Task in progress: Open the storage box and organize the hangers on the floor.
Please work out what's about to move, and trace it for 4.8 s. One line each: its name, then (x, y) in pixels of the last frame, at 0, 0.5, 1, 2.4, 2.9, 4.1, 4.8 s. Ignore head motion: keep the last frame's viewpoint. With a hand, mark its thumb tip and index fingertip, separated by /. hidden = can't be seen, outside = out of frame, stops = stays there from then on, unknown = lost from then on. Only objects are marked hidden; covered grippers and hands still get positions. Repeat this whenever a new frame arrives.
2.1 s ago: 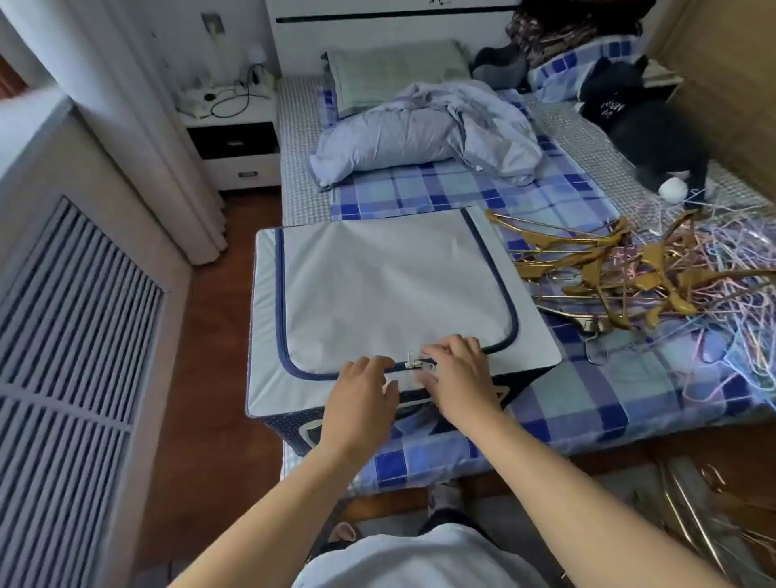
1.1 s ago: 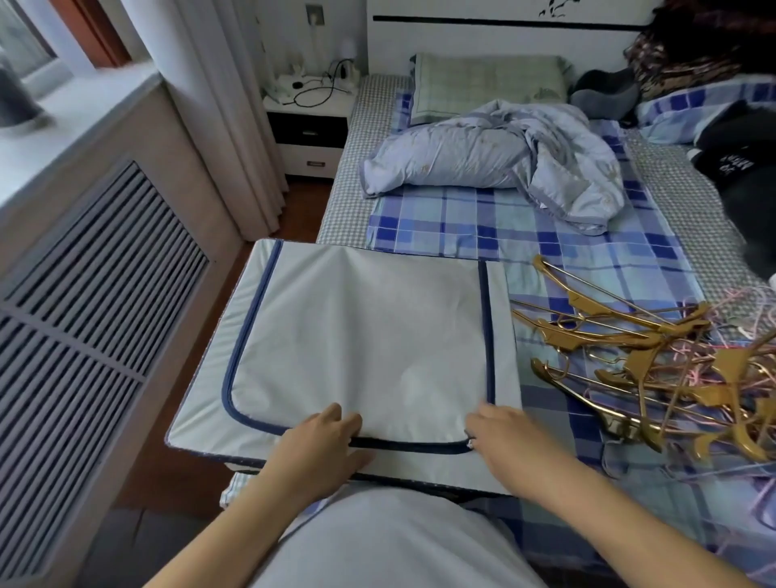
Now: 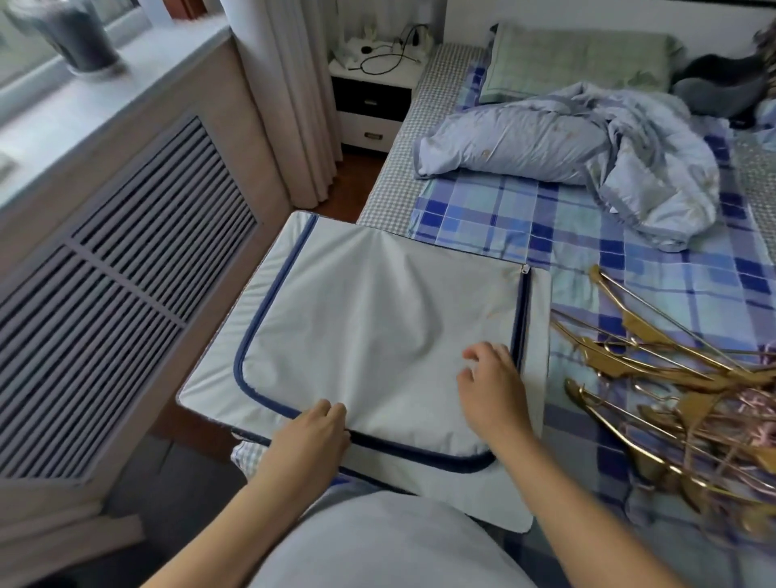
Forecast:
gray and blue fabric storage box with zip lid: (376, 358) (374, 346) (387, 357) (301, 282) (376, 342) (392, 357) (415, 329)
left hand: (341, 429)/(330, 436) (338, 433)/(331, 453) (243, 395)/(238, 405) (317, 13)/(329, 7) (374, 264)/(403, 229) (332, 210)/(332, 215) outside
right hand: (467, 369)/(462, 357) (450, 433)/(455, 400) (365, 414)/(361, 419) (514, 95)/(515, 31) (471, 330)/(491, 296) (502, 262)/(510, 272) outside

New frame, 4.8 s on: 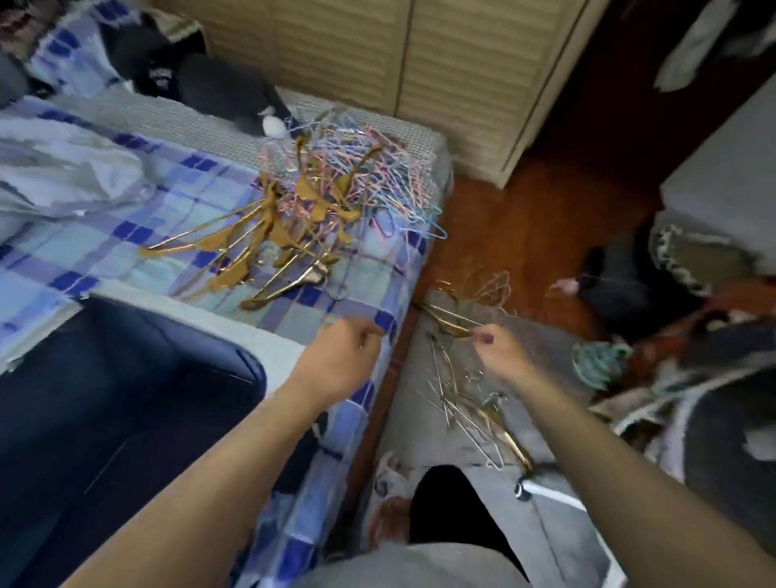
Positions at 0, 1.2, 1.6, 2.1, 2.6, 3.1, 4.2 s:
gold hanger: (497, 424) (497, 424) (497, 424) (497, 424) (497, 424) (498, 420) (435, 358)
left hand: (364, 333)/(374, 335) (468, 381)/(466, 381) (467, 367)/(466, 371) unknown
right hand: (468, 344)/(462, 342) (587, 416)/(583, 420) (560, 415)/(558, 420) (503, 416)/(500, 418) (499, 387)/(500, 385) (500, 426)/(503, 416) (482, 382)/(480, 383)

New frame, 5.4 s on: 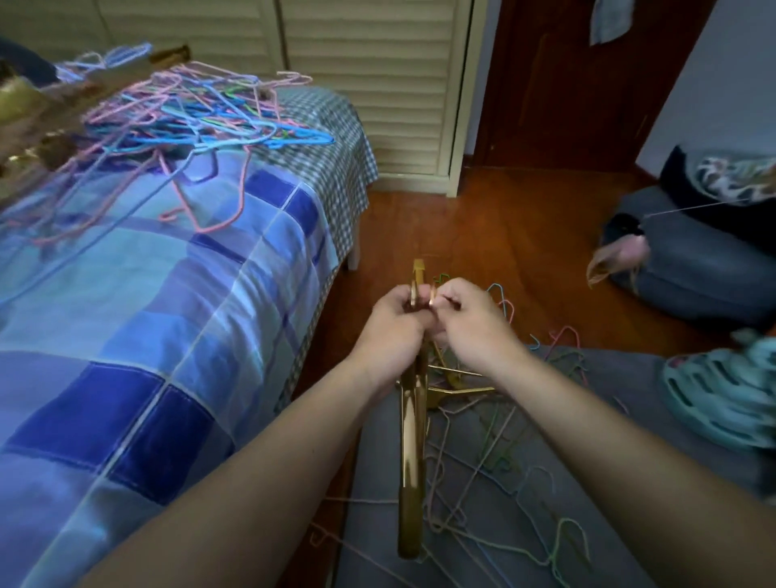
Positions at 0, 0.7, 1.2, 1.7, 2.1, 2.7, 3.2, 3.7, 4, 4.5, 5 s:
gold hanger: (409, 394) (383, 436) (338, 430) (363, 438) (356, 414) (368, 403) (361, 439) (351, 434) (349, 439) (369, 396) hidden
gold hanger: (421, 394) (383, 428) (350, 429) (377, 435) (370, 412) (380, 401) (373, 438) (361, 434) (362, 438) (386, 385) hidden
gold hanger: (446, 393) (446, 393) (446, 393) (437, 385) (430, 355) (390, 403) (386, 431) (374, 426) (374, 432) (401, 389) hidden
gold hanger: (433, 325) (433, 325) (433, 325) (433, 325) (433, 325) (433, 325) (431, 325) (432, 328) (440, 322) (466, 286) outside
left hand: (436, 324)/(446, 305) (406, 373)/(412, 384) (362, 382)/(359, 371) (361, 382)/(361, 377) (370, 346)/(379, 351) (385, 343)/(392, 342) (369, 361)/(378, 368) (362, 363)/(370, 377) (358, 368)/(368, 376) (385, 319)/(393, 333) unknown
right hand: (435, 297)/(427, 307) (472, 316)/(474, 326) (432, 437)/(433, 434) (426, 447)/(422, 442) (437, 323)/(445, 322) (383, 320)/(375, 328) (451, 389)/(448, 382) (454, 368)/(455, 360) (461, 351)/(465, 358) (474, 302)/(477, 325) unknown

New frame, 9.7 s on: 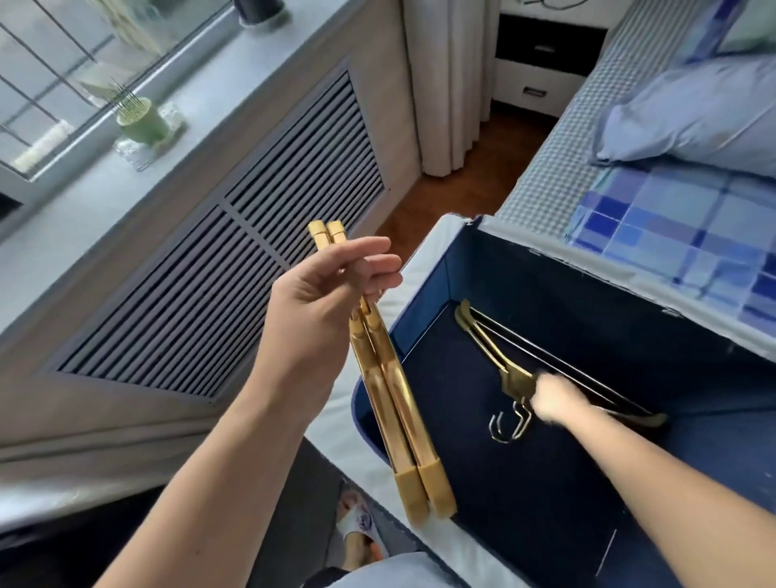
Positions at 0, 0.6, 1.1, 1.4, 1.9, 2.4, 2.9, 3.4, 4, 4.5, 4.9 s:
gold hanger: (365, 358) (367, 345) (354, 355) (394, 295) (482, 357) (527, 405) (481, 455) (467, 466) stops
gold hanger: (387, 358) (365, 389) (337, 411) (377, 332) (482, 384) (530, 415) (483, 458) (469, 469) (473, 466) (476, 455) (470, 457)
left hand: (365, 266)/(385, 249) (329, 173)/(332, 163) (301, 234)/(338, 205) (352, 195)/(375, 161) (383, 355)/(398, 353) (368, 394)/(359, 338) (364, 410)/(357, 347) (363, 412)/(357, 350) (367, 407)/(357, 345) (370, 404)/(366, 350) (362, 402)/(367, 354)
right hand: (538, 398)/(538, 390) (480, 314)/(453, 220) (430, 326)/(398, 268) (454, 312)/(437, 278) (524, 408)/(529, 386) (546, 443)/(558, 437) (504, 483)/(512, 466) (512, 519)/(504, 482) (508, 522)/(514, 500) (525, 450)/(522, 435) (500, 496)/(507, 483)

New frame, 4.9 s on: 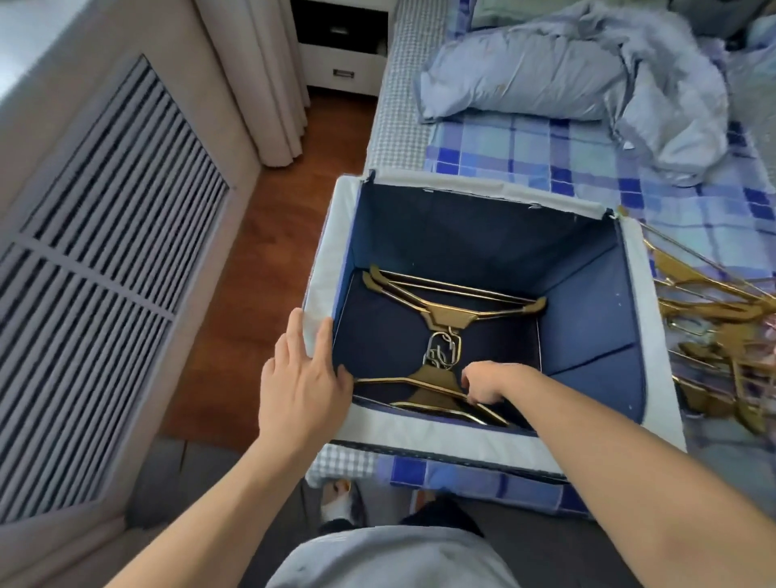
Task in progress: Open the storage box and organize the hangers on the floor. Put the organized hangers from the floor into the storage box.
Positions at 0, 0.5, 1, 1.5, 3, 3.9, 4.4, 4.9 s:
gold hanger: (436, 382) (432, 378) (434, 398) (436, 397) hidden hidden hidden hidden
left hand: (341, 367)/(324, 322) (337, 369)/(320, 320) (339, 364)/(321, 320) (340, 363)/(325, 319) outside outside unknown
right hand: (472, 398)/(470, 388) (462, 389)/(456, 374) (476, 412)/(462, 399) (471, 388)/(470, 381) outside outside unknown

